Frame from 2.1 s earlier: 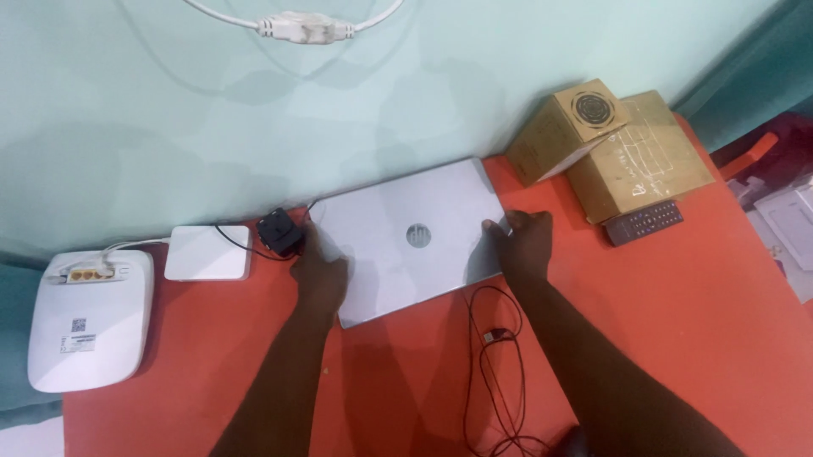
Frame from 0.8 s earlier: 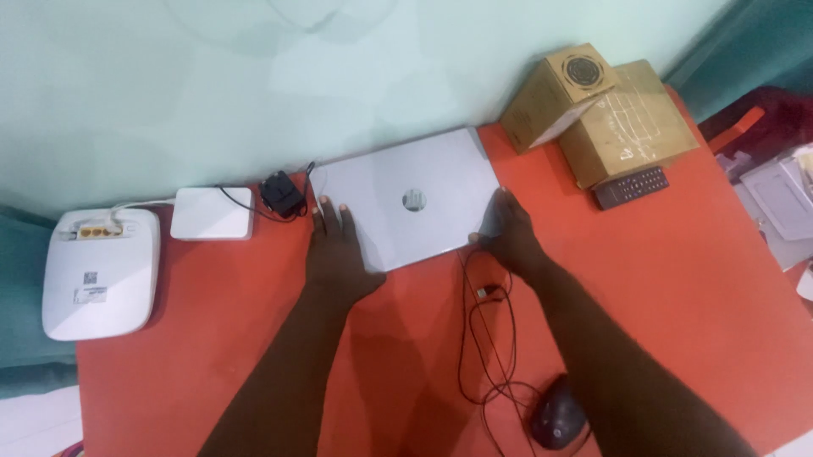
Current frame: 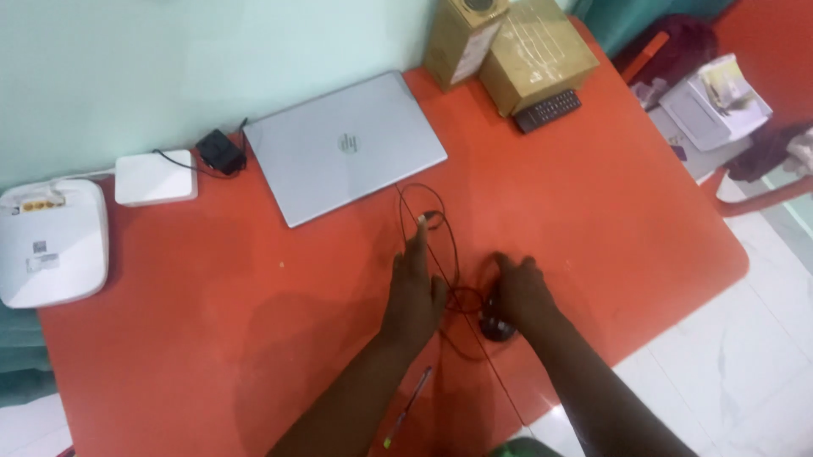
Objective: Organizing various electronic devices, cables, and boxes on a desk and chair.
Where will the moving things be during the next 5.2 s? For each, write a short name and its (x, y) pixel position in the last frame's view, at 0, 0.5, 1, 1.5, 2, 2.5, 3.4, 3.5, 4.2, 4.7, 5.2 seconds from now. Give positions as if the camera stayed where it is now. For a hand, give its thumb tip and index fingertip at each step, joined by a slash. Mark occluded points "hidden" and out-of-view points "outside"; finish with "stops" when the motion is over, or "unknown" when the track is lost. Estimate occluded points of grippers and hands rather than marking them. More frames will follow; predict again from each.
black wired mouse: (499, 314) (407, 297) (265, 348) (193, 384) (266, 356) (167, 446) (143, 394) (133, 412) (177, 360) (184, 407) outside
left hand: (437, 279)/(420, 222) (403, 283)/(400, 256) (241, 344)/(253, 303) (221, 352)/(188, 329) (225, 383)/(219, 311) (225, 395)/(171, 348) (181, 375)/(119, 340) (190, 375)/(114, 339) (92, 417)/(131, 330) (146, 385)/(153, 328) (187, 382)/(233, 378)
right hand: (484, 310)/(498, 256) (405, 307)/(412, 244) (314, 335)/(305, 323) (255, 410)/(244, 400) (339, 331)/(324, 328) (245, 433)/(231, 426) (214, 453)/(207, 425) outside/(192, 428) (310, 331)/(291, 323) (215, 392)/(197, 313) (221, 401)/(169, 348)

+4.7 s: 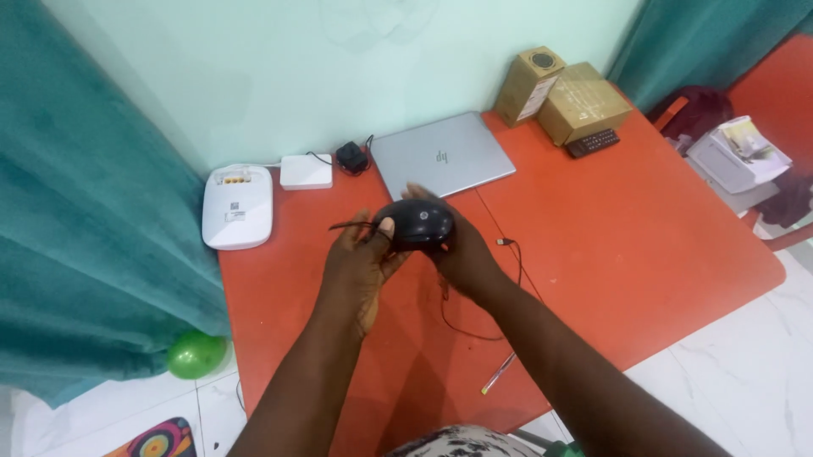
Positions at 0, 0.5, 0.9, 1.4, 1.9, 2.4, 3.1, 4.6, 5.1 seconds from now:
black wired mouse: (414, 225) (432, 255) (443, 281) (380, 200) (399, 219) (354, 213) (363, 214) (324, 193) (376, 208)
left hand: (386, 218)/(371, 206) (402, 227)/(419, 240) (420, 248)/(423, 250) (371, 203)/(344, 186) (390, 218)/(359, 191) (345, 212)/(309, 205) (334, 215)/(319, 198) (326, 197)/(265, 172) (362, 206)/(322, 165)
right hand: (413, 240)/(413, 186) (428, 232)/(404, 196) (426, 242)/(422, 234) (406, 247)/(392, 232) (415, 190)/(411, 179) (381, 251)/(370, 257) (389, 213)/(376, 210) (346, 247)/(340, 241) (391, 167)/(386, 163)

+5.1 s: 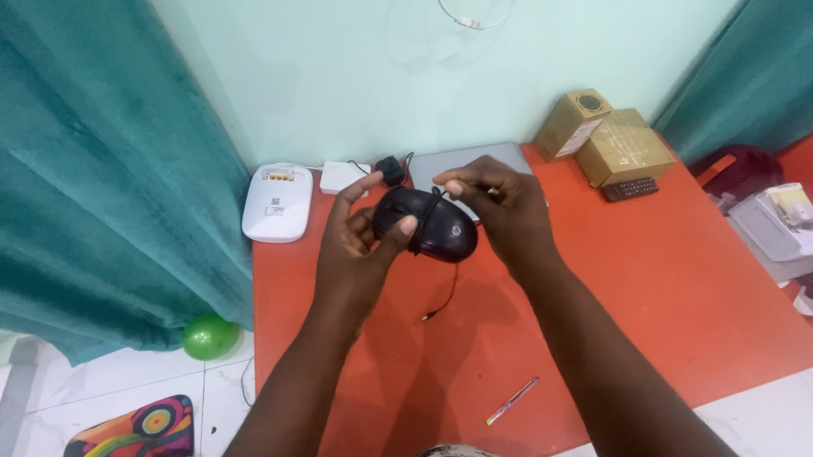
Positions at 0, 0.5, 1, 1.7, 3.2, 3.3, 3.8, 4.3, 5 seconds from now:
black wired mouse: (426, 225) (380, 203) (416, 227) (396, 195) (529, 204) (551, 202) (614, 173) (568, 153) (551, 141)
left hand: (415, 222)/(380, 176) (372, 206)/(328, 186) (397, 219)/(365, 178) (401, 201)/(347, 155) (509, 213)/(480, 190) (531, 206)/(501, 182) (606, 173)/(582, 137) (570, 172)/(563, 140) (548, 168)/(550, 132)
right hand: (447, 187)/(441, 183) (381, 276)/(363, 264) (443, 183)/(440, 204) (397, 255)/(403, 258) (543, 202)/(518, 199) (567, 203)/(537, 203) (631, 181)/(605, 180) (571, 160)/(561, 168) (550, 149)/(555, 161)

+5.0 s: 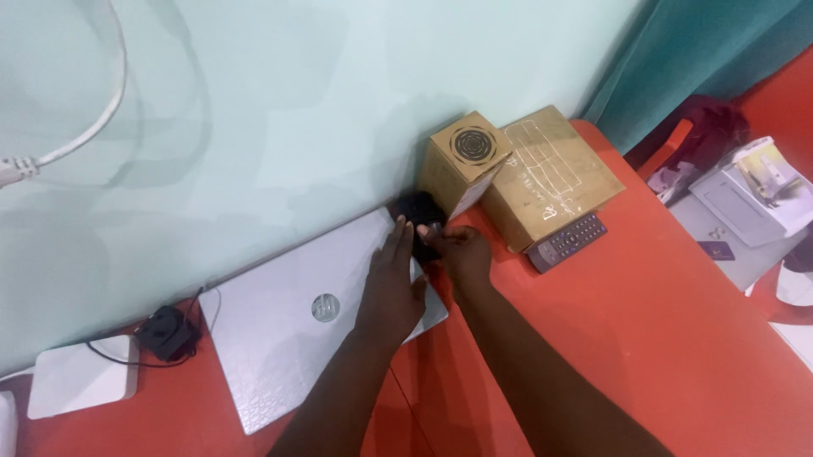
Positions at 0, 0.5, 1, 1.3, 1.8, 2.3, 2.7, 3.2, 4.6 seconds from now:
silver HP laptop: (324, 308) (324, 308) (324, 308) (317, 312) (309, 315) (306, 320) (311, 321) (310, 320) outside
black wired mouse: (420, 222) (412, 223) (414, 220) (414, 218) (415, 221) (415, 226) (409, 234) stops
left hand: (421, 284)/(408, 224) (421, 278)/(405, 217) (425, 281)/(407, 221) (434, 282)/(394, 222) (427, 282)/(392, 224) (427, 288)/(389, 226) (406, 333)/(392, 283) (407, 325)/(401, 281) outside
right hand: (424, 230)/(440, 235) (422, 226)/(431, 242) (420, 225)/(435, 245) (418, 227)/(436, 242) (418, 224)/(438, 241) (414, 249)/(441, 219) (408, 323)/(426, 277) (418, 334)/(418, 291) outside

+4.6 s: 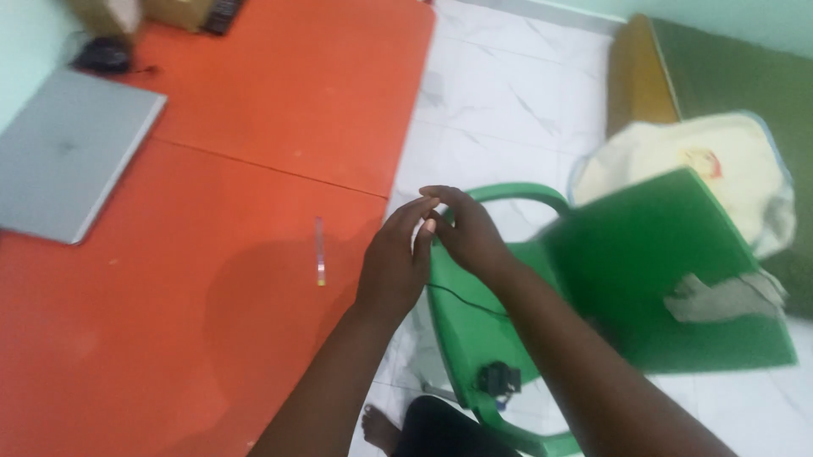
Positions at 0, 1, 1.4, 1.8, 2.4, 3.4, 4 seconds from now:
black tower device with label: hidden (783, 344) (783, 344) (676, 314) (657, 317) (700, 348) outside
white square device with short cable: hidden hidden (625, 301) (625, 301) (625, 301) (550, 336) (484, 328)
left hand: (430, 221)/(432, 200) (723, 251)/(718, 224) (709, 266)/(700, 247) (647, 309)/(641, 275) (653, 334)/(635, 291) (553, 357)/(539, 307) (499, 332)/(472, 319)
right hand: (430, 220)/(426, 191) (697, 249)/(691, 217) (677, 266)/(676, 237) (627, 297)/(638, 268) (624, 311)/(621, 288) (664, 346)/(636, 295) (781, 384)/(740, 304)

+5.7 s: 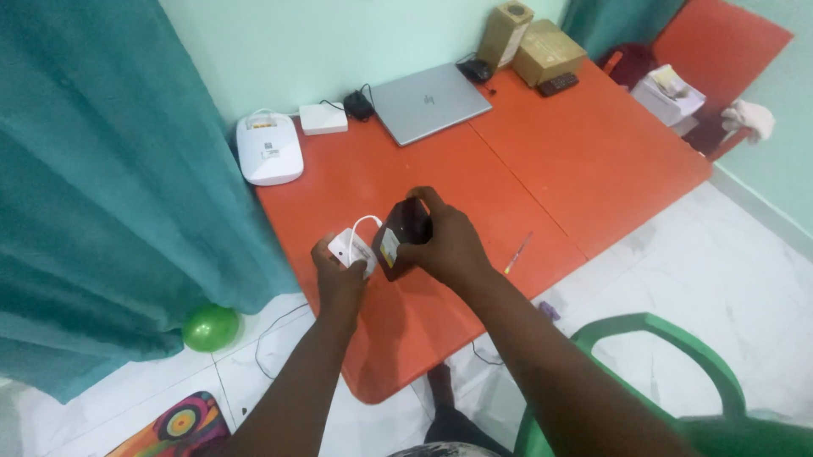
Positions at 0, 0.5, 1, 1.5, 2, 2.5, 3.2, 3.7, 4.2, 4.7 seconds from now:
black tower device with label: (401, 237) (382, 153) (381, 144) (375, 152) (388, 137) stops
white square device with short cable: (352, 253) (346, 196) (343, 171) stops
white Airtel router: (269, 149) (269, 149) (269, 149) (269, 149) (277, 145) (284, 109) (288, 95) (295, 86) (304, 84) (302, 79)
flat white rectangular power bank: (323, 118) (323, 118) (323, 118) (323, 118) (323, 118) (323, 118) (340, 123) (347, 127) stops
left hand: (362, 262)/(333, 235) (347, 207)/(319, 193) (340, 182)/(315, 167) (319, 184)/(309, 181) (270, 163)/(237, 171) (290, 113)/(263, 88) (289, 92)/(274, 93) (299, 83)/(277, 85) (304, 77)/(278, 78) (297, 86)/(268, 77)
right hand: (403, 255)/(411, 199) (382, 166)/(379, 126) (378, 145)/(378, 113) (344, 131)/(343, 83) (290, 175)/(294, 131) (315, 128)/(306, 108) (354, 137)/(331, 104) (339, 137)/(331, 97) (334, 140)/(337, 101) (340, 142)/(340, 100)

